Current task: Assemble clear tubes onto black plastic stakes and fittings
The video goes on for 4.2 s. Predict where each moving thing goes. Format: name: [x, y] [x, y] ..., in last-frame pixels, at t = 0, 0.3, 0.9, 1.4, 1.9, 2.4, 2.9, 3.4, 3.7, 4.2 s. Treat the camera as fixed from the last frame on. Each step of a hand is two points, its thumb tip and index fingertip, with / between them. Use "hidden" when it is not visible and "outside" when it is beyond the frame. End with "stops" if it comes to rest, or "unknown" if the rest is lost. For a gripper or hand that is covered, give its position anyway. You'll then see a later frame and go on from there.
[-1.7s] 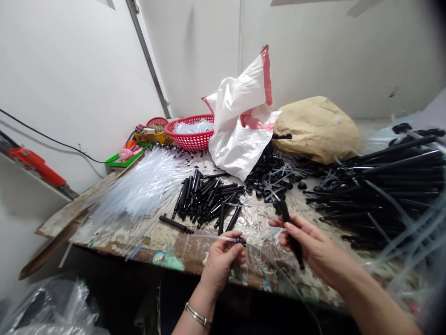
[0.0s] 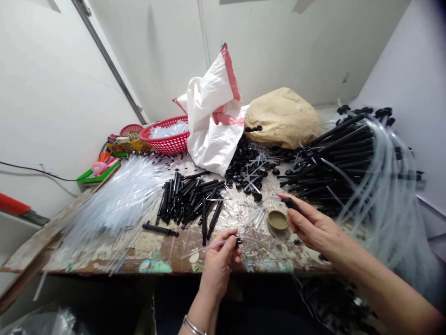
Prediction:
black plastic stake: [301, 220] [318, 235] [313, 227] [289, 246] [279, 243] [271, 240] [265, 236] [260, 237] stops
clear plastic tube: [275, 198] [286, 216] [289, 218] [260, 241] [252, 237] [247, 236] [243, 235] [241, 236] stops
right hand: [287, 212]/[280, 197] [296, 213]/[288, 212] [294, 215]/[292, 214] [273, 239]/[268, 241] [263, 236]/[260, 237] [252, 237]/[253, 238] [244, 236]/[246, 236] [242, 237]/[245, 237] [239, 237]/[244, 238] [238, 234]/[242, 238]

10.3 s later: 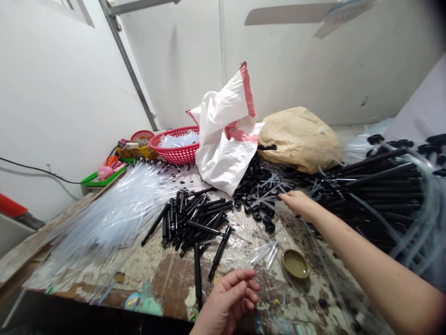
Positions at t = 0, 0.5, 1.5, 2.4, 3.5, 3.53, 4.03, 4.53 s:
black fitting with clear stem: hidden [245, 248] [249, 289] [248, 282] [241, 281] [242, 281] [244, 287] [248, 294]
long clear tube: hidden hidden [305, 269] [306, 261] [258, 288] [258, 288] [258, 290] [259, 298]
left hand: [247, 284]/[252, 276] [243, 278]/[234, 252] [258, 298]/[253, 275] [253, 293]/[250, 268] [242, 287]/[240, 269] [242, 288]/[240, 270] [246, 295]/[244, 276] [251, 302]/[250, 283]
right hand: [277, 194]/[283, 202] [244, 245]/[256, 252] [320, 280]/[310, 271] [313, 266]/[306, 265] [268, 294]/[259, 291] [268, 294]/[259, 291] [266, 299]/[256, 295] [263, 300]/[257, 306]

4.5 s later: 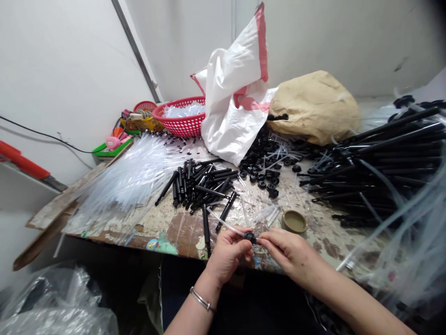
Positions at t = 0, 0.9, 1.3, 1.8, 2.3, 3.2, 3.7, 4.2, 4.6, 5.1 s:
black fitting with clear stem: [249, 238] [248, 235] [249, 233] [248, 232] [250, 233] [250, 234] [249, 230] [248, 229] [247, 231] [245, 231]
long clear tube: [259, 241] [274, 253] [277, 254] [281, 258] [289, 263] [288, 261] hidden hidden hidden hidden
black plastic stake: [226, 212] [237, 185] [242, 174] [292, 170] [405, 252] [339, 258] [301, 247] [294, 246] [284, 241] [281, 244]
clear plastic tube: hidden hidden hidden hidden [389, 200] [299, 227] [266, 236] [262, 235] [258, 234] [255, 235]
left hand: [252, 242]/[251, 231] [251, 240]/[251, 230] [252, 238]/[251, 228] [250, 236]/[250, 227] [252, 237]/[250, 228] [252, 235]/[249, 227] [250, 232]/[247, 224] [249, 231]/[247, 223] [250, 235]/[248, 224] [245, 235]/[244, 226]

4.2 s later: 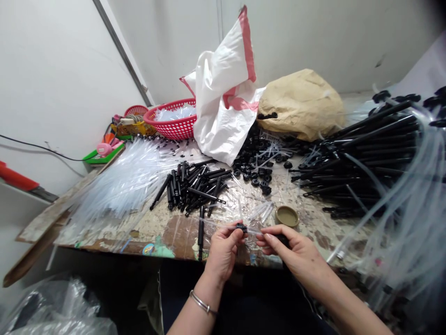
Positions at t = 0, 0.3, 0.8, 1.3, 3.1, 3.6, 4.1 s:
black fitting with clear stem: [242, 228] [241, 230] [238, 230] [240, 233] outside hidden hidden
black plastic stake: [284, 241] [275, 237] [273, 240] [273, 241] [405, 91] hidden hidden
black plastic stake: [201, 233] [201, 233] [201, 233] [201, 233] [201, 233] [201, 233] [196, 242]
left hand: [242, 230]/[240, 222] [244, 233]/[241, 223] [238, 234]/[238, 225] [240, 234]/[238, 226] [244, 230]/[241, 221] [250, 236]/[252, 229] [244, 246]/[246, 235]
right hand: [265, 235]/[260, 234] [255, 234]/[258, 237] [251, 237]/[253, 240] [253, 240]/[253, 241] outside [293, 146]/[287, 148] [193, 231]/[191, 225]

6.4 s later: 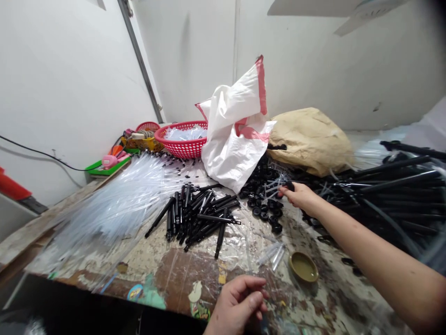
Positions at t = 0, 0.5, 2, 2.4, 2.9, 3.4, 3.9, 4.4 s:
round black cap fitting: hidden hidden [281, 228] [255, 275] [244, 282] [243, 282] [245, 279] [248, 279]
clear plastic tube: hidden hidden hidden hidden hidden hidden [307, 270] [315, 266]
left hand: [264, 295]/[264, 285] [265, 292]/[264, 282] [260, 285]/[260, 275] [251, 277]/[253, 259] [236, 272]/[245, 268] [237, 276]/[245, 266] [240, 276]/[246, 264] [245, 279]/[248, 263]
right hand: [281, 188]/[280, 192] [284, 192]/[284, 193] [279, 230]/[277, 228] [261, 279]/[258, 281] [257, 254]/[247, 255] [261, 235]/[257, 238] [325, 275]/[314, 273] [321, 266]/[321, 272]

